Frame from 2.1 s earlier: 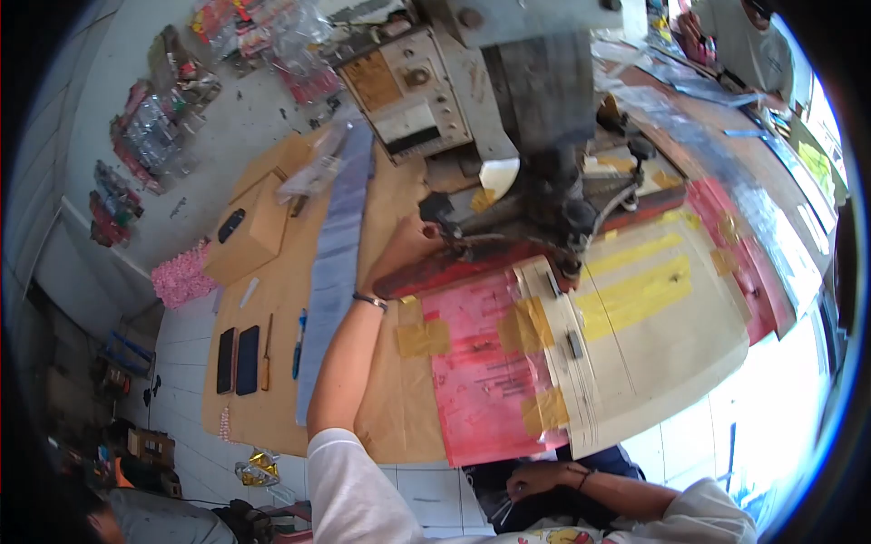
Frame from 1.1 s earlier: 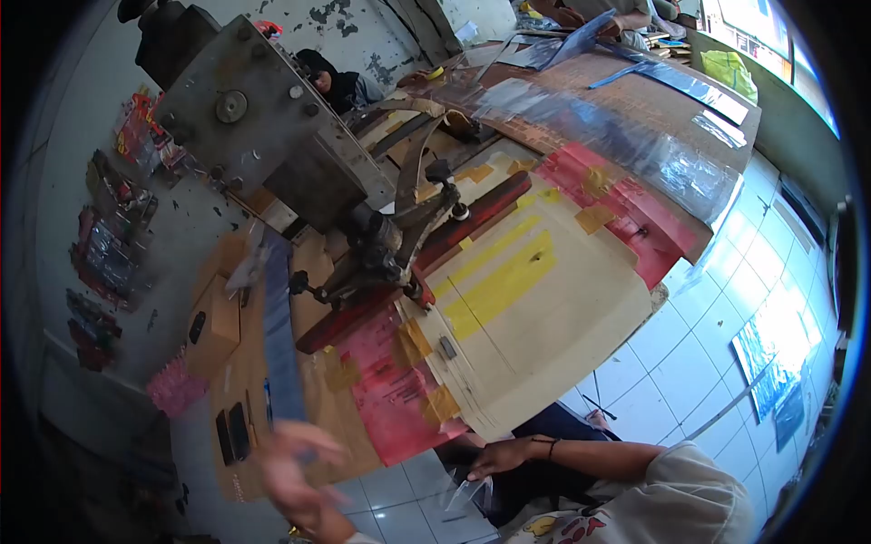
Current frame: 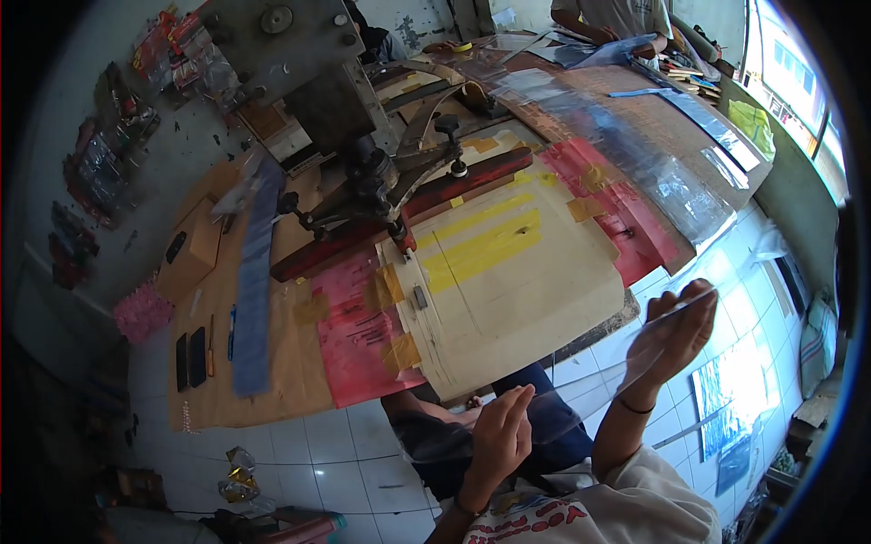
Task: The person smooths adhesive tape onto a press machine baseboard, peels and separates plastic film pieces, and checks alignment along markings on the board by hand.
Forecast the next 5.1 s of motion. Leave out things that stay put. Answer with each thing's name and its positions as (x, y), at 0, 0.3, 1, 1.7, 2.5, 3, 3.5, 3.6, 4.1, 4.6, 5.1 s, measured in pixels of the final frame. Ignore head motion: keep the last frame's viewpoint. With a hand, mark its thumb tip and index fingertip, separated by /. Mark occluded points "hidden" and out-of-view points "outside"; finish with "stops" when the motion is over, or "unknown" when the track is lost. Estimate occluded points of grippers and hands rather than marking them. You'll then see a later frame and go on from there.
clear plastic film sheet: (578, 397) (602, 404) (608, 389) (607, 384) (608, 417) (576, 414) (570, 411) (570, 410) (569, 415) (536, 396) (501, 408)
left hand: (524, 413)/(530, 385) (501, 411)/(510, 395) (489, 427)/(491, 421) (481, 404)/(481, 398) (480, 413)/(478, 410) (431, 380)/(429, 379) (426, 384)/(420, 378) (433, 387)/(429, 378) (492, 447)/(487, 439) (506, 388)/(522, 376) (462, 377)/(478, 369)
right hand: (706, 298)/(693, 286) (784, 334)/(782, 303) (783, 303)/(791, 282) (794, 310)/(789, 289) (798, 330)/(818, 317) (705, 355)/(689, 356) (685, 354)/(671, 362) (679, 352)/(666, 359) (665, 353)/(646, 359) (546, 374)/(542, 375) (510, 409)/(512, 408)

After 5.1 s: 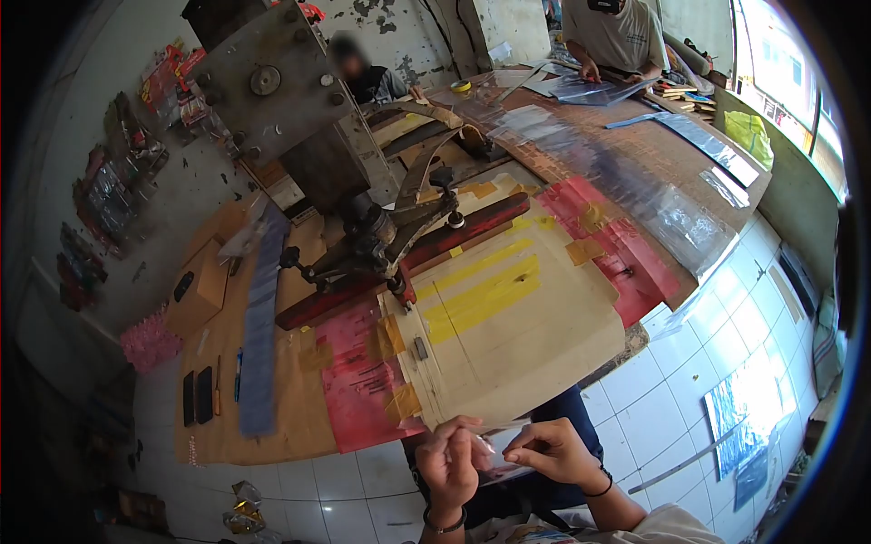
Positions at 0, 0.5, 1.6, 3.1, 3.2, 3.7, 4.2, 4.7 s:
clear plastic film sheet: (498, 456) (489, 456) (501, 361) (484, 347) (484, 346) (479, 347) (470, 348) (469, 345)
left hand: (459, 428)/(475, 420) (429, 394)/(437, 402) (494, 396)/(482, 329) (469, 345)/(443, 301) (471, 356)/(446, 307) (462, 358)/(428, 304) stops
right hand: (508, 456)/(511, 454) (513, 455)/(517, 457) (545, 362)/(548, 355) (471, 321)/(455, 294) (467, 318)/(453, 292) (465, 325)/(452, 289) (462, 316)/(450, 286) (465, 319)/(451, 293)

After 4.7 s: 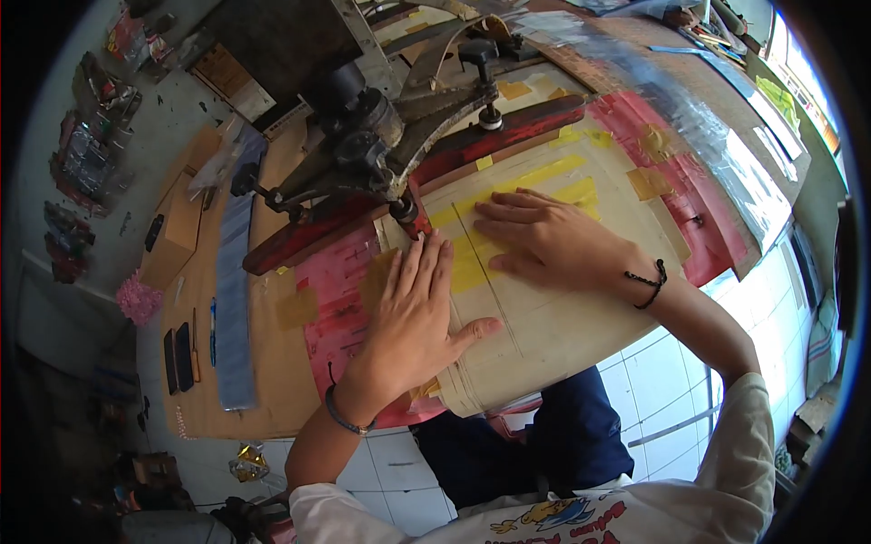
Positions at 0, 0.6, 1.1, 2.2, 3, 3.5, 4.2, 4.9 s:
clear plastic film sheet: (506, 299) (512, 285) (503, 267) (515, 281) (513, 281) (514, 279) (511, 282) (514, 295)
left hand: (494, 325)/(442, 241) (494, 329)/(444, 242) (495, 329)/(446, 241) (459, 273)/(437, 221) (466, 277)/(438, 221) (482, 288)/(452, 233) (484, 315)/(500, 292) (516, 411)/(485, 380)
right hand: (502, 261)/(482, 222) (493, 239)/(473, 201) (518, 230)/(490, 206) (513, 245)/(488, 203) (515, 258)/(489, 225) (517, 256)/(491, 231) (515, 250)/(489, 232) (520, 260)/(494, 247)

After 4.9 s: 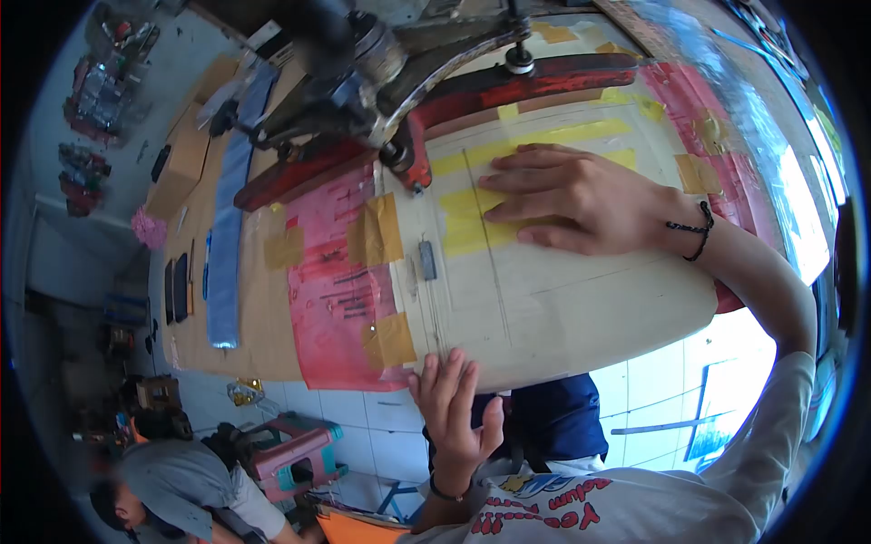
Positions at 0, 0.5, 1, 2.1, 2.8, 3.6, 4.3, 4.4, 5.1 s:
left hand: (495, 400)/(467, 361) (490, 384)/(476, 361) (503, 393)/(469, 361) (508, 415)/(464, 369) (508, 428)/(466, 371) (503, 410)/(455, 359) (508, 405)/(466, 357) (509, 404)/(462, 357) (503, 399)/(459, 356)
right hand: (531, 232)/(502, 211) (528, 233)/(493, 211) (526, 232)/(493, 209) (530, 234)/(498, 208) (532, 233)/(499, 206) (525, 214)/(496, 190) (531, 219)/(500, 202) (529, 219)/(500, 200) (530, 226)/(499, 202)

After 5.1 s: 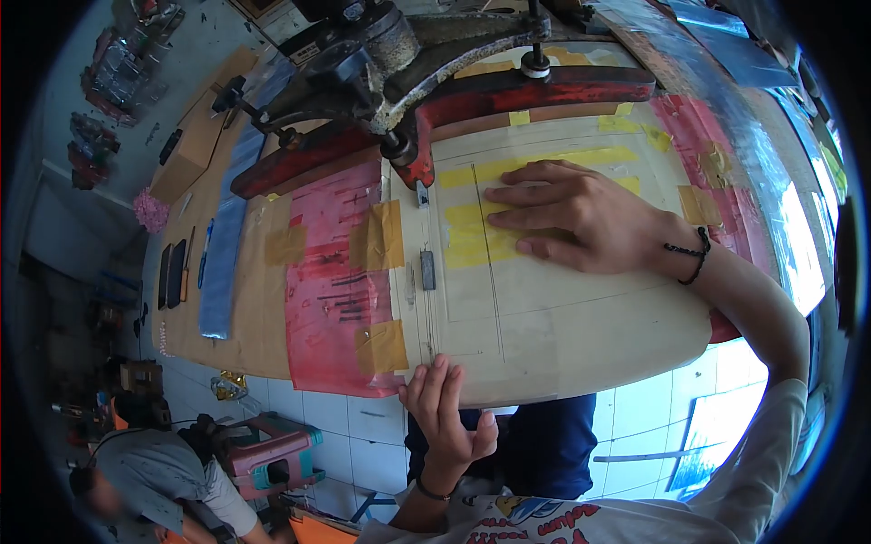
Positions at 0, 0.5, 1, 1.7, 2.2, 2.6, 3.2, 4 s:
clear plastic film sheet: (514, 283) (517, 284) (522, 285) (520, 279) (514, 281) (513, 280) (511, 304) (511, 326)
left hand: (492, 415)/(451, 369) (489, 413)/(450, 369) (486, 412)/(450, 370) (491, 424)/(448, 375) (491, 422)/(453, 375) (491, 408)/(462, 373) (492, 402)/(463, 366) (476, 423)/(447, 389)
right hand: (533, 245)/(504, 219) (532, 245)/(506, 219) (531, 242)/(506, 215) (531, 239)/(508, 207) (532, 239)/(508, 208) (533, 238)/(507, 211) (541, 258)/(519, 225) (511, 375)/(534, 340)

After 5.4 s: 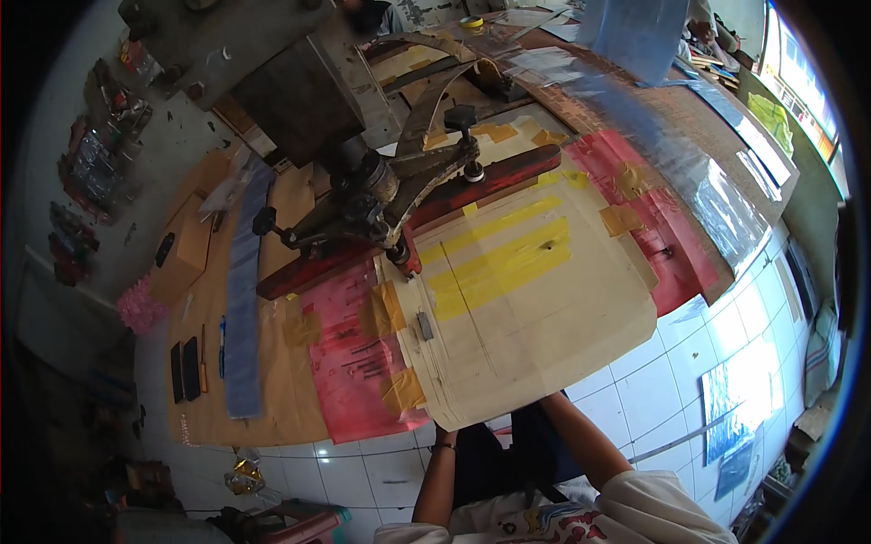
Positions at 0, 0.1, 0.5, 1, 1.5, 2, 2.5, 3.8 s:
clear plastic film sheet: (493, 367) (494, 365) (496, 361) (496, 366) (497, 367) (492, 374) (496, 379) (514, 427)
left hand: (457, 399)/(447, 384) (458, 400)/(450, 385) (466, 400)/(455, 387) (467, 403)/(457, 392) (468, 401)/(458, 390) (465, 398)/(451, 384) (476, 406)/(473, 389) (502, 432)/(515, 414)

